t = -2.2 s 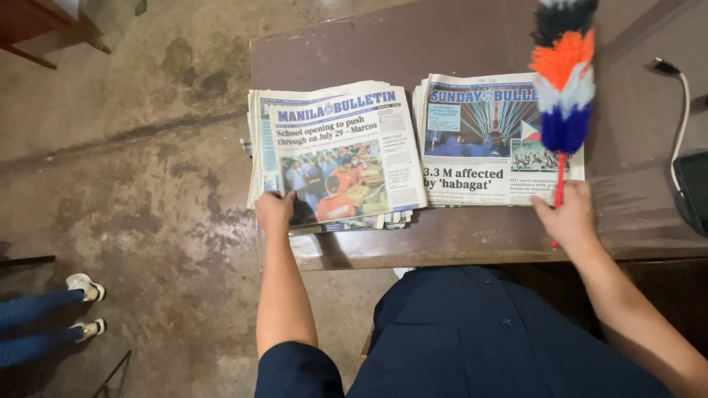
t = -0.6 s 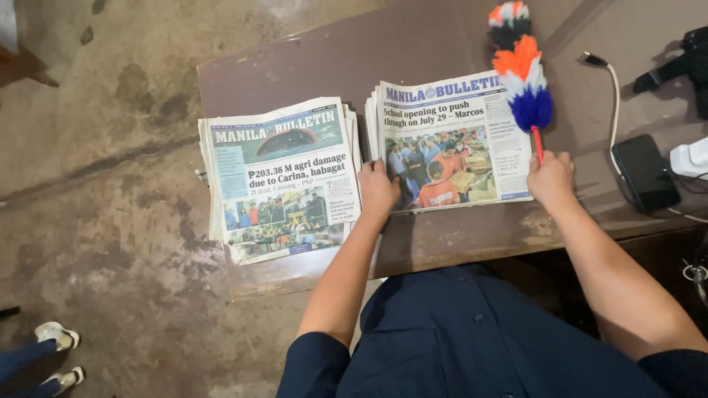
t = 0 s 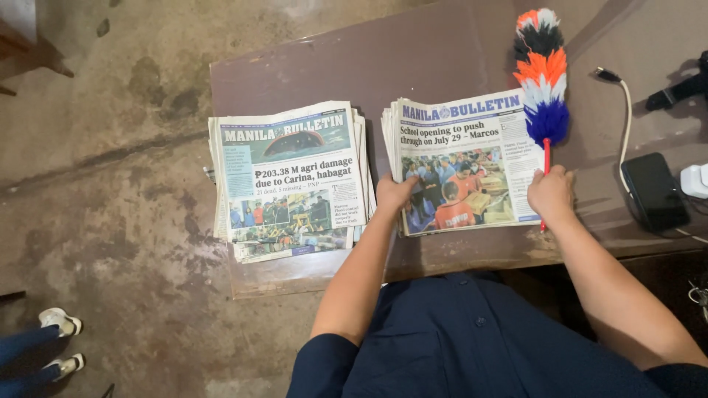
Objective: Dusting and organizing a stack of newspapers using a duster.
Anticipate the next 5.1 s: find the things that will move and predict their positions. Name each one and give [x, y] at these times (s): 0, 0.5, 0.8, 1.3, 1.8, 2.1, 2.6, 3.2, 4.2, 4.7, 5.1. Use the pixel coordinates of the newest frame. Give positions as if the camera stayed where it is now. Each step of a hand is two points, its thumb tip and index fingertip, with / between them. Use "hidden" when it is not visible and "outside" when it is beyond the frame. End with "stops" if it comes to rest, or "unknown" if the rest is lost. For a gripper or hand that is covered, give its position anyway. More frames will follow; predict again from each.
multicolored feather duster: [543, 97] [570, 73] [658, 125] [551, 84] [514, 98] [402, 127] [318, 179] [444, 86] [548, 109] [532, 113] [530, 102]
Manila Bulletin newspaper headlined 'School opening to push through': [469, 164] [491, 148] [511, 145] [463, 162] [453, 169] [453, 169] [453, 169] [453, 169] hidden hidden hidden
Manila Bulletin newspaper headlined 'P203.38 M agri damage': [290, 171] [290, 171] [290, 171] [290, 171] [290, 171] [310, 181] [315, 173] [340, 135] [469, 154] stops
newspaper stack with Sunday Bulletin: [391, 144] [413, 135] [488, 147] [386, 156] hidden hidden hidden hidden hidden hidden hidden
left hand: [418, 177]/[403, 184] [411, 181]/[411, 165] [417, 190]/[407, 157] [396, 166]/[373, 147] [366, 217]/[346, 189] [360, 218]/[346, 198] [281, 223]/[269, 223] [282, 204]/[277, 190] [404, 199]/[385, 174] [424, 184]/[384, 162] [427, 190]/[389, 168]
right hand: [539, 171]/[552, 173] [552, 168]/[559, 153] [556, 165]/[566, 170] [539, 164]/[543, 149] [538, 177]/[535, 156] [456, 196]/[458, 183] [394, 192]/[407, 207] [466, 160]/[456, 170] [538, 190]/[543, 187] [539, 194]/[545, 179] [543, 184]/[544, 168]

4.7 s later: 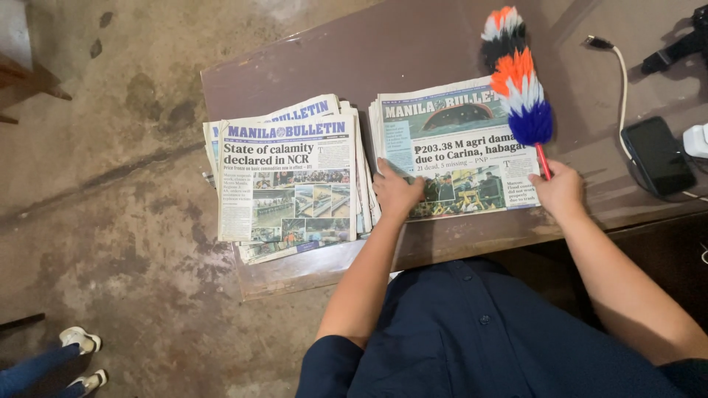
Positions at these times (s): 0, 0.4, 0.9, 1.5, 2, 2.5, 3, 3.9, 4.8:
multicolored feather duster: [523, 99] [520, 88] [384, 168] [345, 202] [382, 137] [552, 60] [546, 91] [532, 97] [345, 179]
Manila Bulletin newspaper headlined 'State of calamity declared in NCR': [288, 179] [288, 179] [294, 181] [310, 181] [317, 177] [436, 126] [464, 139] [462, 141] [456, 144]
Manila Bulletin newspaper headlined 'Recto: PH losing out': [282, 113] [282, 113] [282, 113] [282, 113] [282, 113] [282, 113] [282, 113] [282, 113] [301, 169]
left hand: [420, 180]/[378, 161] [422, 186]/[383, 167] [351, 233]/[319, 225] [280, 246]/[245, 247] [276, 249]/[268, 235] [371, 211]/[361, 189] [402, 206]/[392, 184] [369, 215]/[362, 200] [282, 232]/[244, 232]
right hand: [537, 181]/[541, 165] [540, 171]/[540, 154] [457, 211]/[455, 207] [417, 213]/[418, 210] [437, 203]/[437, 193] [527, 161]/[533, 149] [541, 170]/[549, 163] [541, 173]/[547, 167] [412, 207]/[414, 193]

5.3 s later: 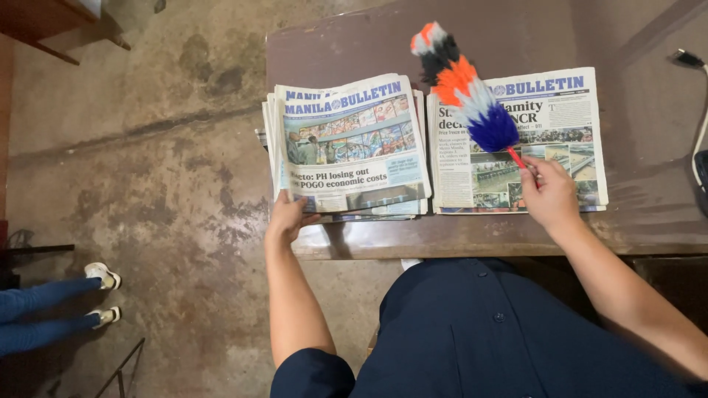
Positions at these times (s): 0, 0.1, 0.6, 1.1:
multicolored feather duster: [473, 105] [490, 101] [569, 91] [668, 64]
Manila Bulletin newspaper headlined 'Recto: PH losing out': [352, 146] [350, 145] [437, 87] [541, 131]
left hand: [303, 196]/[296, 190] [297, 198]/[291, 184] [341, 174]/[335, 149] [459, 184]/[456, 160]
right hand: [520, 172]/[520, 161] [519, 178]/[530, 173] [549, 143]/[527, 152] [624, 152]/[622, 146]

